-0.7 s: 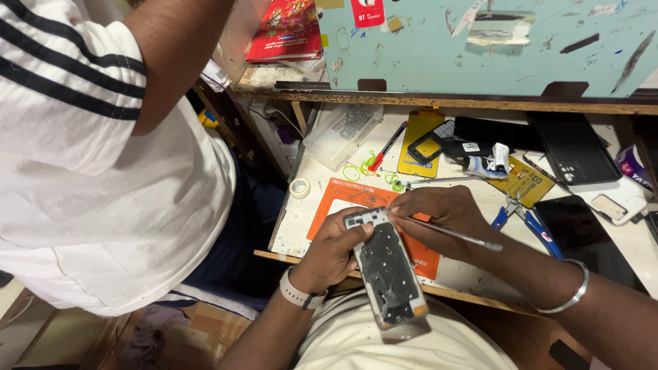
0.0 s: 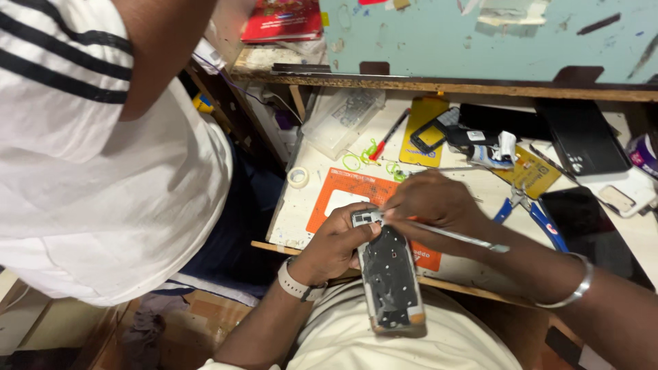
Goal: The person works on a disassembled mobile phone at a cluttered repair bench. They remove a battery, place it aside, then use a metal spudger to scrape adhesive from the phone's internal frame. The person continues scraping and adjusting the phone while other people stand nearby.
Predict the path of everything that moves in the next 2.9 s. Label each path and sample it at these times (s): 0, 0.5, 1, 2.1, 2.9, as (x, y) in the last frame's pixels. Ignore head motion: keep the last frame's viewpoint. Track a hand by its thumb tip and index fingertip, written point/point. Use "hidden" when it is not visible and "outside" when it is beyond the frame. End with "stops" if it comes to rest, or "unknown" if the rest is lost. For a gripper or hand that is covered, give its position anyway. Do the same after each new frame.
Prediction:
disassembled phone frame: (389, 272) (386, 278) (390, 227) (388, 215) (384, 223)
metal spudger: (450, 234) (441, 245) (467, 218) (480, 201) (458, 224)
left hand: (379, 227)/(387, 223) (385, 238)/(393, 224) (377, 222)/(388, 195) (358, 214)/(373, 190) (369, 212)/(373, 194)
right hand: (390, 222)/(391, 216) (387, 230)/(387, 222) (417, 188)/(423, 183) (418, 191)/(421, 183) (402, 209)/(402, 202)

